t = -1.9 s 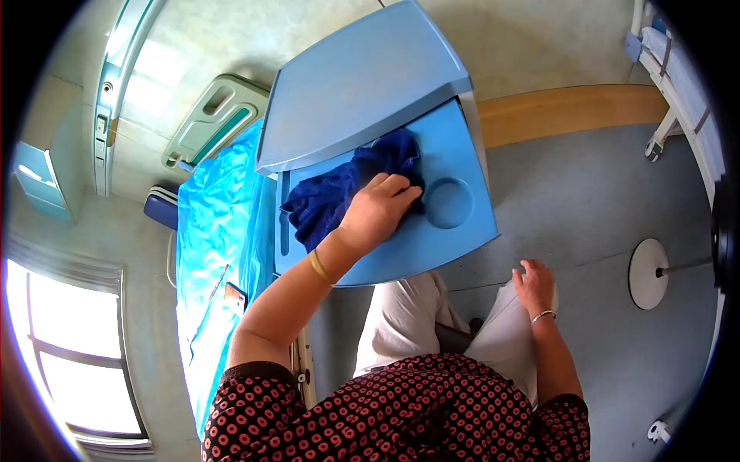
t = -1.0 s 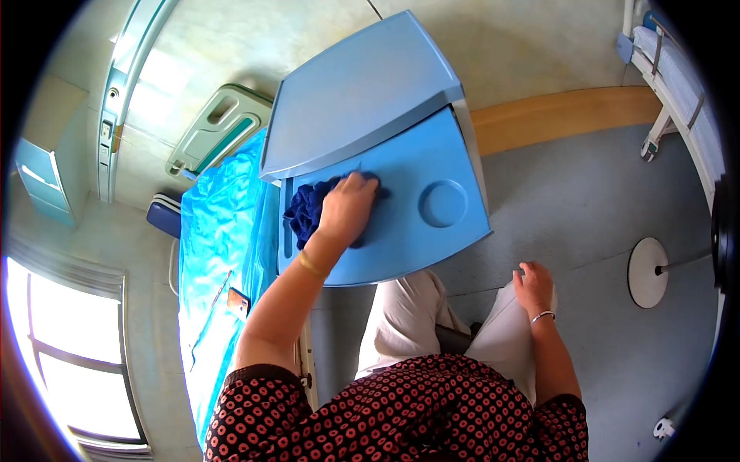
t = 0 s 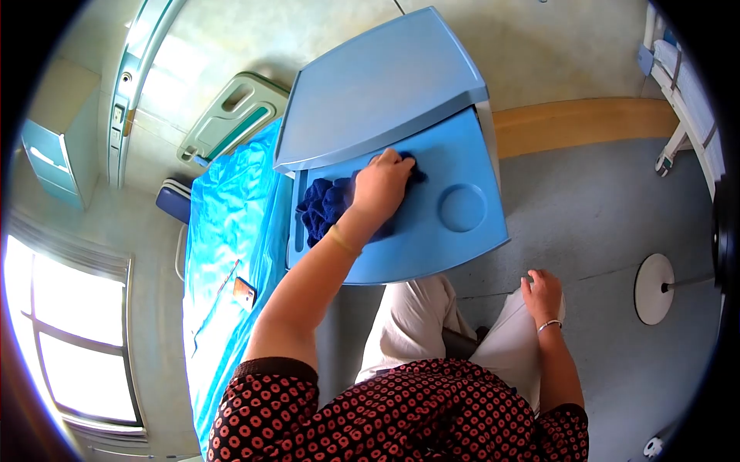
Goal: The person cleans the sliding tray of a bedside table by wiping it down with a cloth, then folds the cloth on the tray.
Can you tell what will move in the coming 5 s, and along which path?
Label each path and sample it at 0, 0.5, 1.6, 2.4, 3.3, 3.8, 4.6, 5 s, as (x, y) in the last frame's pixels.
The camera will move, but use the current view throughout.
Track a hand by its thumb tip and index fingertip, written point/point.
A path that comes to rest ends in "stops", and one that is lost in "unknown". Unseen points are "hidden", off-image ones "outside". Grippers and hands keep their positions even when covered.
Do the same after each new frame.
dark blue cloth: (341, 202) (343, 203) (321, 205) (350, 200) (320, 231) (329, 219) (290, 216) (305, 228)
left hand: (406, 172)/(410, 166) (406, 187)/(410, 174) (357, 172)/(364, 158) (433, 159)/(427, 156) (314, 184)/(313, 179) (410, 182)/(408, 182) (309, 190)/(308, 194) (363, 203)/(363, 202)

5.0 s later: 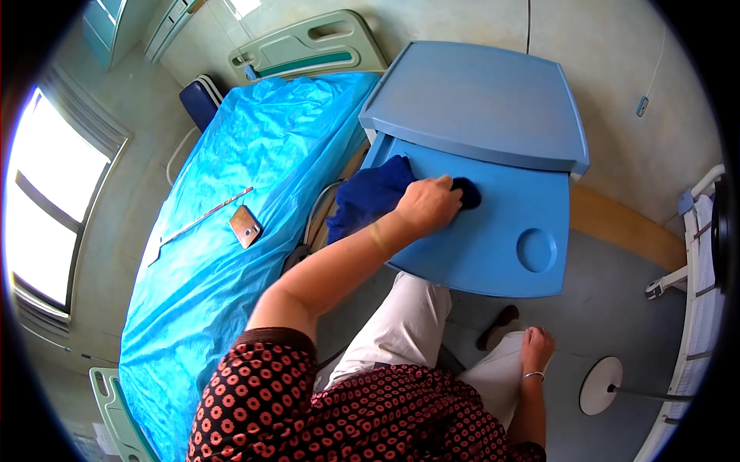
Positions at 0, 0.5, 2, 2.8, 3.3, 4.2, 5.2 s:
dark blue cloth: (380, 194) (371, 172) (376, 173) (372, 175) (367, 173) (376, 175) (378, 170)
left hand: (455, 202)/(451, 200) (421, 162)/(421, 153) (418, 168)/(416, 161) (395, 186)/(398, 179) (409, 162)/(410, 156) (415, 184)/(417, 178) (428, 162)/(431, 154)

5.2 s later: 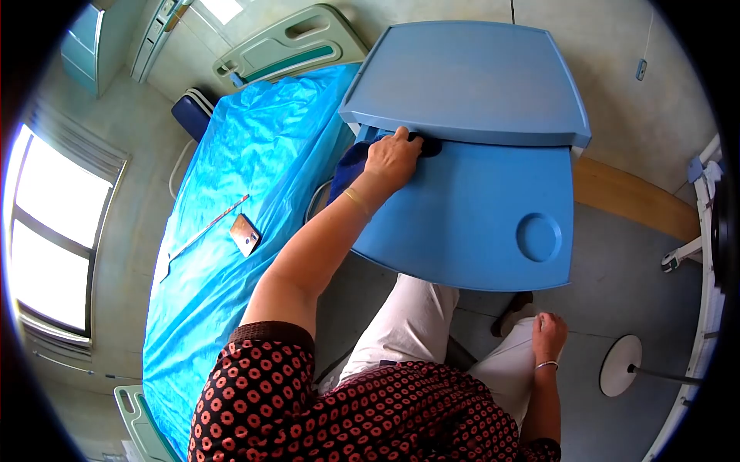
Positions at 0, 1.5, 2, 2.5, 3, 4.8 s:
dark blue cloth: (362, 165) (359, 165) (394, 202) (407, 220) (422, 224) (468, 242)
left hand: (413, 150)/(417, 142) (398, 148)/(392, 149) (486, 235)/(481, 229) (518, 281)/(526, 251) (415, 255)/(417, 231) (319, 233)/(312, 217)
right hand: (539, 317)/(541, 317) (541, 319)/(544, 319) (542, 318)/(544, 317) (579, 287)/(583, 271) (560, 276)/(561, 270) (242, 450)/(184, 414)

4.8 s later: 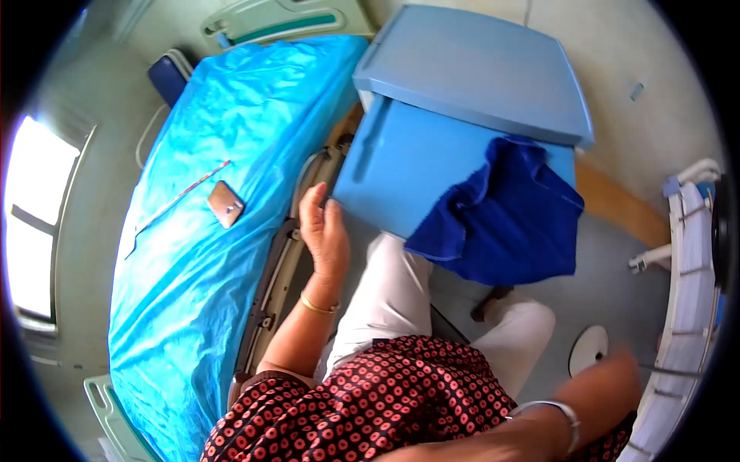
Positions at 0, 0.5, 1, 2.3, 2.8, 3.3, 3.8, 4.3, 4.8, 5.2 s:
dark blue cloth: (506, 216) (506, 216) (505, 216) (433, 198) (421, 189) (418, 193) (406, 194) (415, 200) (408, 204) (405, 206)
left hand: (330, 202)/(321, 184) (343, 208)/(361, 213) (349, 205)/(366, 207) (351, 204)/(365, 208) (352, 207)/(365, 208) (350, 205)/(367, 200) (351, 204)/(368, 202) (354, 204)/(371, 204) (352, 203)/(369, 201) (348, 202)/(367, 202)
right hand: outside outside/(255, 408) (495, 155)/(521, 141) (394, 221)/(391, 187) (385, 137)/(391, 126) (384, 150)/(382, 128) (367, 168)/(368, 155) (387, 141)/(382, 141) (374, 161)/(370, 161) (371, 184)/(360, 182)

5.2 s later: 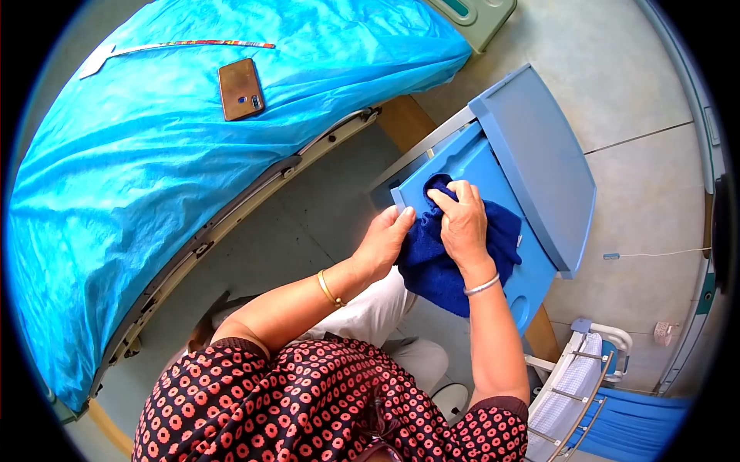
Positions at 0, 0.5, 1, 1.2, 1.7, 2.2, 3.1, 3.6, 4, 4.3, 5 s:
dark blue cloth: (457, 246) (455, 227) (443, 225) (438, 214) (471, 241) (451, 222) (485, 246) (485, 270) (492, 271) (492, 260) (496, 248)
left hand: (413, 206)/(421, 214) (387, 192)/(402, 194) (386, 195)/(399, 200) (408, 209)/(418, 202) (405, 204)/(420, 209) (415, 211)/(423, 215) (406, 207)/(417, 220) (403, 208)/(411, 223) (407, 207)/(412, 222) (413, 208)/(415, 221) (414, 212)/(417, 220)
right hand: (440, 205)/(432, 196) (420, 169)/(417, 167) (437, 147)/(436, 146) (446, 132)/(444, 130) (436, 202)/(434, 193) (481, 164)/(479, 164) (481, 180)/(477, 171) (523, 242)/(525, 236) (522, 236)/(523, 231) (501, 199)/(497, 182) (521, 191)/(522, 170)

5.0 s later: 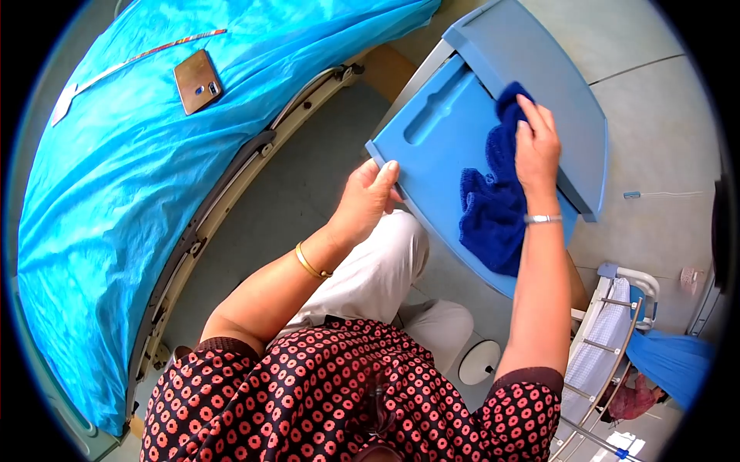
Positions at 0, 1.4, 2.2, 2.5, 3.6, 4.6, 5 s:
dark blue cloth: (504, 194) (523, 208) (499, 196) (494, 196) (495, 205) (499, 217) (520, 232)
left hand: (397, 163)/(404, 173) (530, 110)/(537, 102) (501, 151)/(509, 131) (505, 157)/(506, 128) (520, 169)/(515, 134) (546, 209)/(531, 161) (563, 257)/(570, 222)
right hand: (523, 123)/(519, 98) (585, 165)/(576, 169) (586, 165)/(576, 171) (586, 165)/(577, 170) (587, 171)/(582, 174) (453, 307)/(455, 307) (455, 310)/(455, 311)

